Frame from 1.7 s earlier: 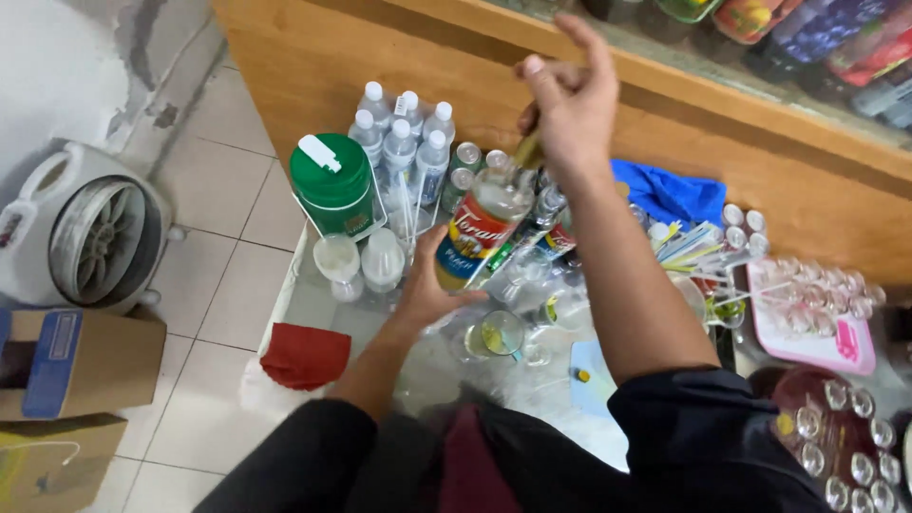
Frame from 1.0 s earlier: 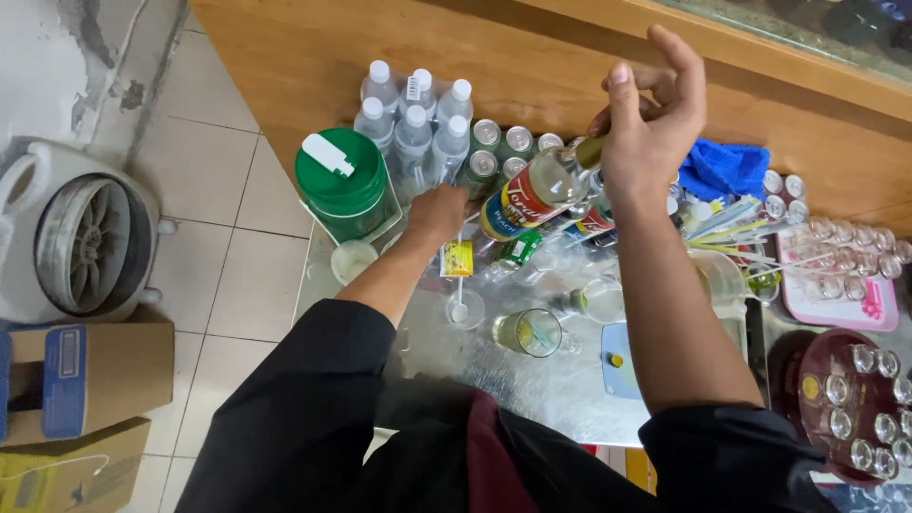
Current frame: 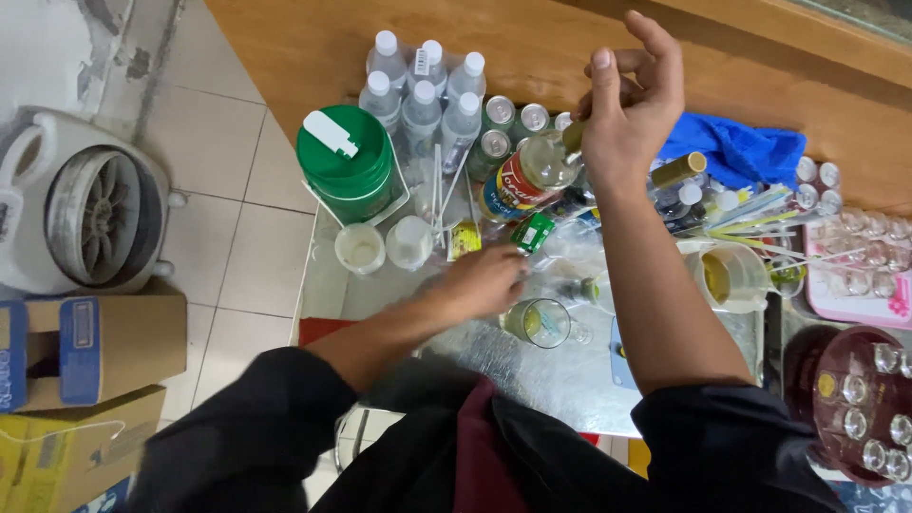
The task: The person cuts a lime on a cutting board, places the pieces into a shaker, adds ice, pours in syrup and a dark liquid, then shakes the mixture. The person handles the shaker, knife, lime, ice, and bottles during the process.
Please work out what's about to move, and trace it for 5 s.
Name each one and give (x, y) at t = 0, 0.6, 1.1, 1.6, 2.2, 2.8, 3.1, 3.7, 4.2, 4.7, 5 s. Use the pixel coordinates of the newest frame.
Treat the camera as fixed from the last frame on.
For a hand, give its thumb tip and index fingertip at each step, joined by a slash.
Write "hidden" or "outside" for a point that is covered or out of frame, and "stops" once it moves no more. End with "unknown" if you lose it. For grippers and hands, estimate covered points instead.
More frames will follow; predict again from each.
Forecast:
Torani peach syrup bottle: (526, 177) (512, 152) (510, 162) (498, 166) (490, 174) (490, 187) stops
clear shaker cup: (537, 322) (537, 322) (537, 322) (537, 322) (537, 322) (537, 322) (537, 322) (536, 313) (543, 339) (562, 361) (577, 366)
clear domed shaker strainer lid: hidden hidden hidden hidden hidden (675, 339) (675, 339) (675, 339) (674, 342) (609, 373) (604, 371)
left hand: (519, 280)/(524, 272) (493, 239)/(485, 230) (487, 232)/(484, 238) (496, 251)/(484, 249) (411, 173)/(411, 177) (425, 190)/(425, 143) (420, 286)/(411, 269) (571, 339)/(538, 291) (587, 373)/(548, 332) (605, 388)/(574, 346) (610, 380)/(597, 349)
right hand: (607, 48)/(630, 20) (574, 33)/(591, 8) (554, 64)/(569, 40) (516, 79)/(518, 62) (503, 114)/(505, 97) (567, 203)/(569, 188) (616, 295)/(615, 278) (601, 374)/(597, 335) (660, 355)/(698, 322) (592, 398)/(612, 348) (583, 386)/(606, 351)

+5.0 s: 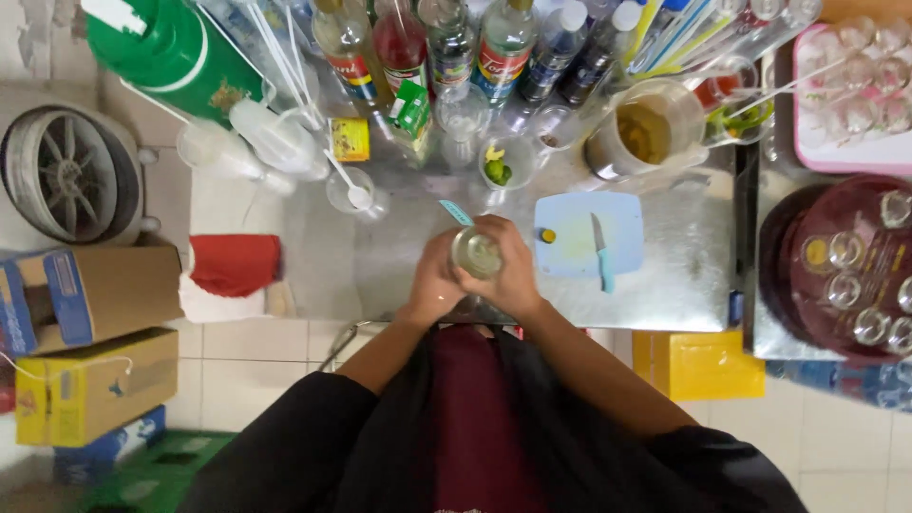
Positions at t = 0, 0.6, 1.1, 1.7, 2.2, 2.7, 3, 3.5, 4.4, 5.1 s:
clear shaker cup: (473, 256) (471, 259) (435, 245) (441, 253) (474, 253) (489, 236) (489, 251) (416, 265) (372, 269) (436, 300)
clear domed shaker strainer lid: (477, 252) (469, 246) (436, 242) (446, 250) (531, 239) (543, 229) (539, 251) (468, 284) (426, 285) (477, 317)
small clear shaker cap: (493, 223) (493, 223) (485, 228) (447, 247) (555, 233) (577, 226) (576, 250) (499, 284) hidden hidden
left hand: (484, 262)/(476, 231) (472, 283)/(465, 223) (455, 273)/(421, 203) (471, 271)/(427, 221) (470, 295)/(427, 233) (466, 265)/(450, 224) (453, 277)/(445, 237) (403, 304)/(370, 263) (354, 322)/(321, 275) (419, 355)/(370, 297)
right hand: (449, 271)/(475, 229) (471, 267)/(500, 215) (478, 234)/(484, 214) (428, 277)/(443, 247) (493, 253)/(567, 219) (513, 246)/(588, 223) (510, 273)/(570, 262) (448, 289)/(510, 287) (455, 304)/(467, 277) (495, 316)/(511, 294)

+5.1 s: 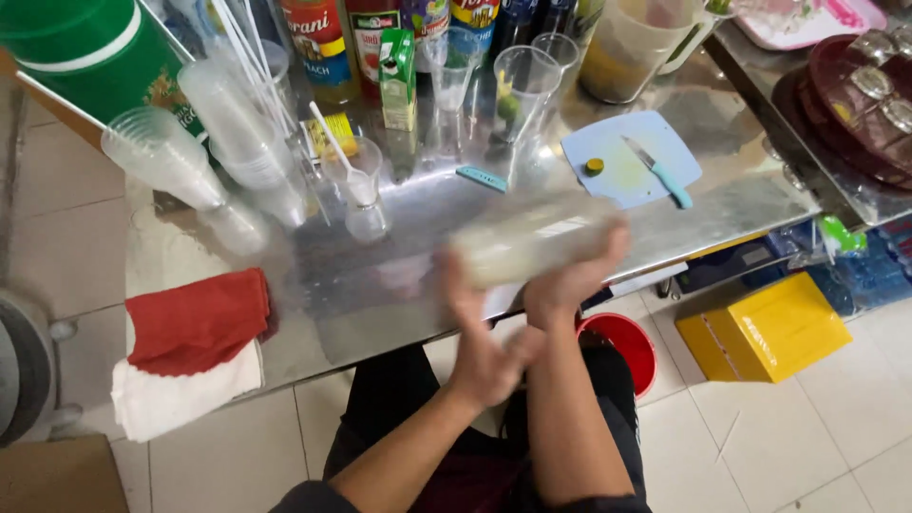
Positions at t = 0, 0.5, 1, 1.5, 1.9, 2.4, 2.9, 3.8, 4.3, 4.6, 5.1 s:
clear shaker cup: (513, 245) (471, 232) (598, 172) (623, 155) (636, 176) (555, 232) (574, 240) (440, 257) (431, 247) (460, 251) (528, 251)
clear domed shaker strainer lid: (584, 228) (554, 213) (681, 122) (714, 72) (732, 123) (668, 241) (680, 261) (530, 247) (531, 238) (557, 240) (617, 239)
small clear shaker cap: hidden hidden (705, 114) (735, 61) (729, 113) (721, 185) (712, 267) hidden hidden hidden (644, 233)
left hand: (528, 315)/(428, 255) (511, 273)/(427, 229) (643, 200)/(554, 162) (710, 154)/(603, 148) (717, 218)/(626, 165) (610, 291)/(507, 233) (560, 311)/(492, 238) (432, 329)/(365, 278) (444, 304)/(378, 268) (479, 311)/(412, 258) (543, 341)/(454, 269)
right hand: (606, 220)/(607, 196) (580, 232)/(603, 210) (698, 145)/(689, 129) (737, 85)/(718, 82) (721, 159)/(727, 140) (690, 252)/(711, 231) (693, 249)/(687, 237) (530, 240)/(548, 208) (580, 251)/(592, 220) (609, 257)/(600, 227) (638, 255)/(631, 228)

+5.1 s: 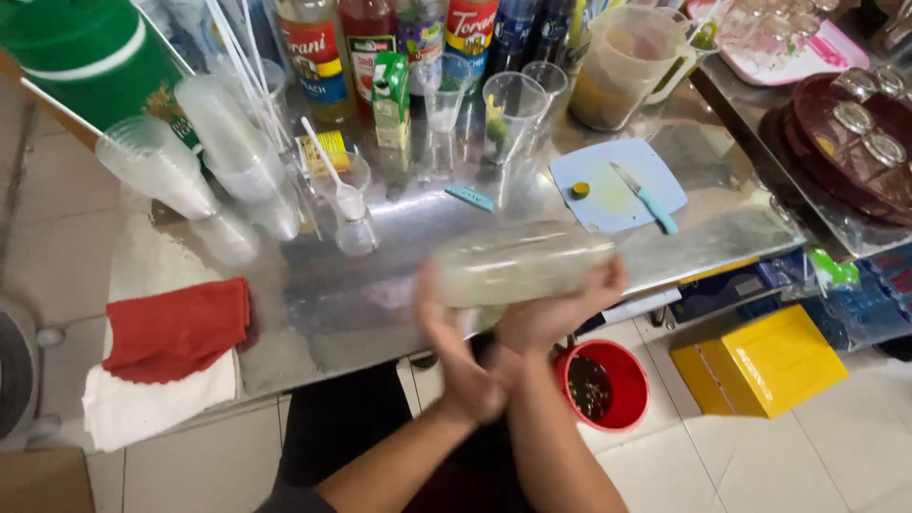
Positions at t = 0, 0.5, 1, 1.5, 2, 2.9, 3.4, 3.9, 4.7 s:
clear shaker cup: (499, 269) (503, 266) (467, 242) (488, 227) (473, 235) stops
clear domed shaker strainer lid: (577, 256) (577, 247) (554, 216) (522, 180) (481, 198) stops
small clear shaker cap: (604, 252) (604, 242) (571, 200) (540, 160) (485, 174) stops
purple-label green syrup bottle: (420, 36) (420, 36) (420, 36) (420, 36) (420, 36) hidden hidden (349, 237) (404, 250)
left hand: (501, 355)/(420, 283) (519, 377)/(407, 286) (483, 351)/(383, 282) (477, 289)/(437, 253) (456, 255)/(408, 176) (451, 253)/(401, 178) (391, 115)/(311, 45) (376, 285)/(335, 188) (410, 303)/(394, 216)
right hand: (602, 275)/(596, 248) (591, 248)/(593, 219) (571, 255)/(587, 221) (491, 200)/(545, 142) (475, 117)/(475, 65) unknown

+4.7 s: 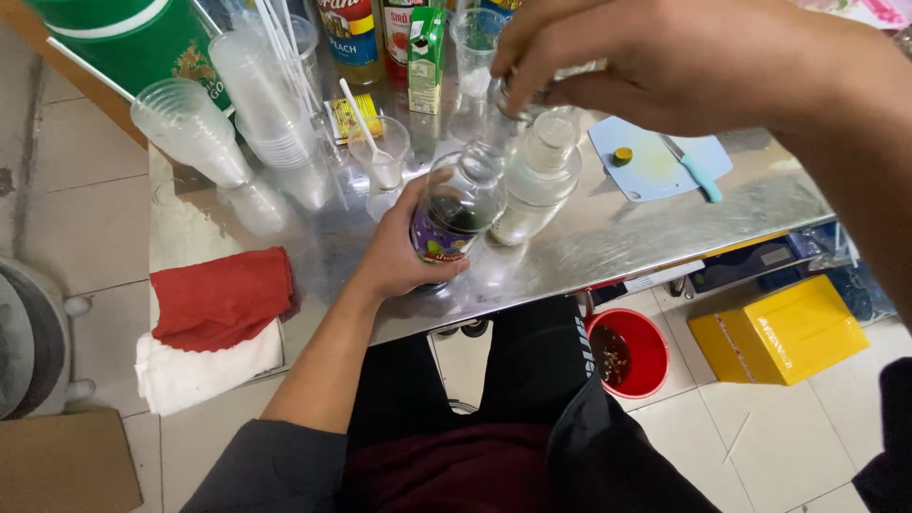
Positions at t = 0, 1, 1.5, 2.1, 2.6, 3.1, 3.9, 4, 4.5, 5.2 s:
clear shaker cup: (529, 204) (529, 204) (529, 204) (529, 204) (527, 217) (546, 236) stops
clear domed shaker strainer lid: (544, 164) (544, 164) (544, 164) (544, 164) (547, 185) (569, 215) (561, 219) (563, 218) (589, 209) (621, 140)
small clear shaker cap: (553, 137) (553, 137) (553, 137) (553, 137) (562, 162) (598, 190) (611, 215) (613, 210) hidden hidden
purple-label green syrup bottle: (456, 211) (454, 199) (439, 204) (442, 185) stops
small metal bottle cap: (513, 94) hidden hidden (567, 204) stops
left hand: (469, 264)/(451, 175) (452, 253)/(464, 179) (452, 255)/(448, 179) (495, 254)/(408, 210) (577, 268)/(499, 184) (582, 272)/(547, 194) (582, 266)/(545, 195) (577, 257)/(553, 200) (580, 255)/(564, 195) (577, 273)/(551, 199)
right hand: (539, 95)/(508, 109) (525, 85)/(517, 21) (630, 52)/(646, 21) (589, 165)/(602, 140) (518, 175)/(551, 133) (561, 196)/(571, 182) (590, 212)/(609, 198) (616, 200)/(635, 170) (552, 246)/(570, 169) (627, 184)/(597, 92)

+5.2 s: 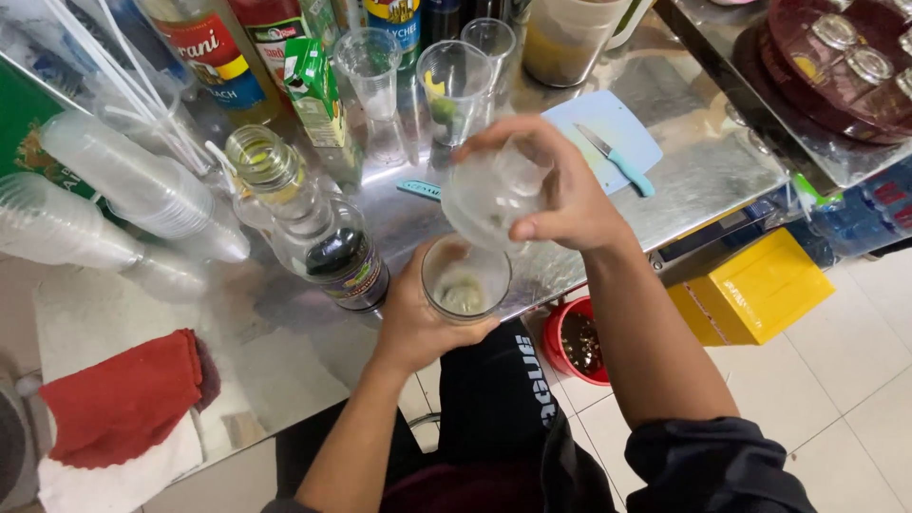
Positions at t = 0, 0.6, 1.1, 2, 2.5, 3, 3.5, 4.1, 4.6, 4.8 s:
clear shaker cup: (466, 281) (458, 272) (458, 272) (465, 255) (466, 252) (466, 251) (465, 249) stops
clear domed shaker strainer lid: (499, 190) (524, 206) (532, 213) (534, 209) (534, 209) (534, 209) (534, 209) (534, 209) (534, 209) (528, 204)
purple-label green syrup bottle: (331, 249) (331, 249) (331, 249) (283, 282) (277, 269) (268, 270) (267, 269) (318, 283) (340, 245) (347, 216)
left hand: (496, 318)/(459, 240) (486, 348)/(407, 274) (383, 306)/(274, 260) (261, 323)/(259, 244) (233, 310)/(247, 230) (225, 309)/(239, 223) (225, 304)/(235, 225) (304, 336)/(288, 249) (394, 281)/(316, 224) (407, 258)/(324, 199)
right hand: (510, 242)/(471, 133) (506, 244)/(542, 171) (499, 244)/(563, 176) (440, 294)/(496, 223) (442, 300)/(498, 227) (437, 301)/(491, 237) (439, 301)/(489, 236) (441, 301)/(496, 232) (514, 252)/(603, 200) (514, 243)/(570, 172)

